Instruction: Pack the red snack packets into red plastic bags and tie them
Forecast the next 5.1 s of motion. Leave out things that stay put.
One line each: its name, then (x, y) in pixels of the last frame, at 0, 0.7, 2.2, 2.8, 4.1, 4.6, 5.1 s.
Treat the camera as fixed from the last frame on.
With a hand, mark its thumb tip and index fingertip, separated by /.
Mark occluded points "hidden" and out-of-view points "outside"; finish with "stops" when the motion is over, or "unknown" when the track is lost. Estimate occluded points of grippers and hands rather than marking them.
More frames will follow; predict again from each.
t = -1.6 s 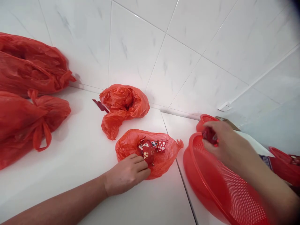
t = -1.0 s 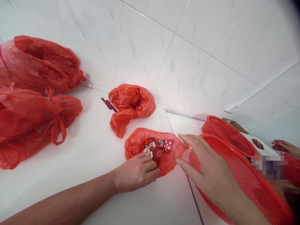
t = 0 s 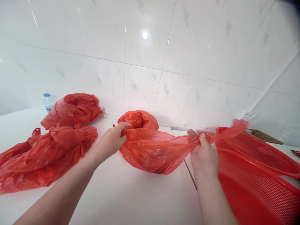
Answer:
red plastic bag with long handle: (155, 152) (158, 157) (161, 169) (159, 170) (161, 171) (162, 172) (141, 170)
left hand: (126, 136)/(131, 127) (133, 154)/(137, 156) (159, 133)/(160, 127) (157, 139)/(158, 142) (142, 180)/(148, 190) (156, 179)/(162, 152) (131, 165)/(145, 160)
right hand: (201, 133)/(198, 133) (193, 131)/(191, 131) (157, 140)/(158, 152) (160, 137)/(155, 139) (170, 149)/(167, 148) stops

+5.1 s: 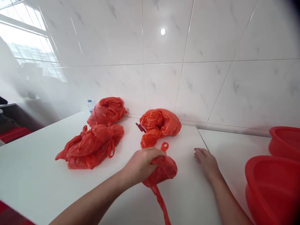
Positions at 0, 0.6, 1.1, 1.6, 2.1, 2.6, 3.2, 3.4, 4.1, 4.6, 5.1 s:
red plastic bag with long handle: (162, 169) (99, 137) (97, 134) stops
red plastic bag: (150, 139) (150, 139) (150, 139) (158, 145) (175, 158) (172, 149) (170, 147) (175, 147) (171, 145) (177, 146) (178, 155)
left hand: (152, 163)/(166, 159) (104, 139)/(100, 129) (146, 141)/(145, 132) (151, 143)/(151, 142) (156, 158)/(161, 162) (146, 146)/(147, 145) (169, 154)/(169, 147) (159, 147)/(159, 150) (161, 151)/(164, 150) (166, 149)/(162, 153) (166, 152)/(163, 149)
right hand: (196, 150)/(194, 150) (195, 150)/(193, 150) (194, 151)/(192, 151) (190, 149)/(187, 152) (184, 153)/(184, 152) (204, 150)/(205, 149) (195, 156)/(195, 147) (205, 153)/(207, 149) (204, 150)/(203, 151) (190, 158)/(188, 160) (189, 157)/(187, 161)

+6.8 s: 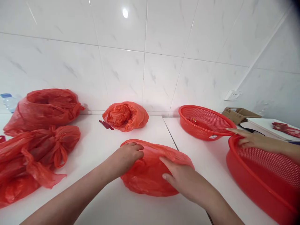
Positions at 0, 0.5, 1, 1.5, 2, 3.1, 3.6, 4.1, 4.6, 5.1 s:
red plastic bag: (152, 170) (156, 161) (161, 164) (146, 158) (143, 161) (140, 164) (142, 165) (144, 166) (142, 171) (143, 165)
red plastic colander basket: (206, 122) (206, 122) (206, 122) (200, 122) (201, 140) (225, 188) stops
handful of red and gold snack packets: (193, 120) (193, 120) (193, 120) (193, 120) (193, 120) (205, 175) (208, 160) (211, 144) (145, 158) (145, 159)
right hand: (166, 176)/(159, 160) (168, 152)/(172, 141) (182, 139)/(181, 132) (196, 140)/(196, 128) (200, 162)/(193, 151) (218, 219)/(188, 172) unknown

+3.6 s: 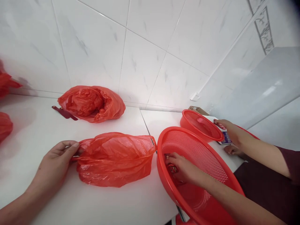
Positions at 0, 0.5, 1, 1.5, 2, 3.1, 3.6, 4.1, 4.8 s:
red plastic bag: (115, 159) (118, 161) (115, 166) (117, 159) (117, 158) (116, 159) (116, 161) (112, 150) (111, 138)
red plastic colander basket: (199, 174) (199, 174) (199, 174) (199, 174) (199, 174) (210, 180) (188, 138) stops
handful of red and gold snack packets: (176, 149) (180, 136) (119, 152) (119, 153) (119, 153) (119, 153) (119, 153) (118, 147) (118, 134)
left hand: (83, 144)/(81, 148) (81, 144)/(80, 148) (81, 144)/(80, 149) (83, 144)/(82, 147) (83, 145)/(83, 148) (83, 146)/(83, 146) (85, 145)/(82, 135) (60, 82)/(44, 63) (73, 98)/(72, 99)

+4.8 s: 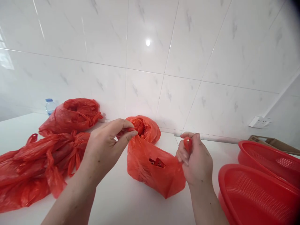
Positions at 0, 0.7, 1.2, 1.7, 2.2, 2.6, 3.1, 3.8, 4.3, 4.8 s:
red plastic bag: (155, 169) (162, 191) (161, 188) (160, 184) (164, 191) (161, 190) (158, 192) (159, 189) (156, 194) (158, 189)
handful of red and gold snack packets: (157, 163) hidden hidden hidden hidden (160, 178) (161, 178) hidden hidden hidden
left hand: (133, 132)/(133, 132) (162, 164)/(166, 157) (157, 151)/(158, 157) (156, 153)/(155, 157) (157, 166)/(152, 173) (152, 157)/(150, 162) (153, 157)/(152, 163) (153, 157)/(153, 164) (151, 170)/(151, 159) (153, 188)/(155, 181)
right hand: (196, 132)/(183, 139) (167, 142)/(159, 152) (176, 147)/(159, 154) (164, 154)/(158, 150) (170, 148)/(168, 147) (165, 170)/(156, 147) (166, 162)/(158, 151) (164, 150)/(157, 148) (154, 200)/(152, 157) (149, 185)/(146, 179)

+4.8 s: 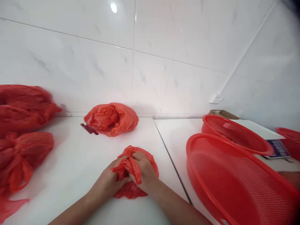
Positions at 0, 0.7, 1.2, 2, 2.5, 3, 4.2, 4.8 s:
red plastic bag: (135, 171) (131, 160) (131, 166) (129, 158) (125, 165) (127, 166) (132, 162) (138, 154)
left hand: (130, 172)/(133, 165) (129, 156)/(122, 137) (129, 157)/(130, 151) (115, 133)/(118, 140) (121, 139)/(123, 145) (129, 147)/(126, 134) (125, 146)/(123, 147) (120, 144)/(120, 147)
right hand: (126, 171)/(123, 166) (135, 154)/(132, 143) (133, 154)/(128, 154) (143, 122)/(138, 127) (122, 144)/(121, 137) (127, 140)/(128, 143) (133, 146)/(127, 142) (148, 134)/(146, 133)

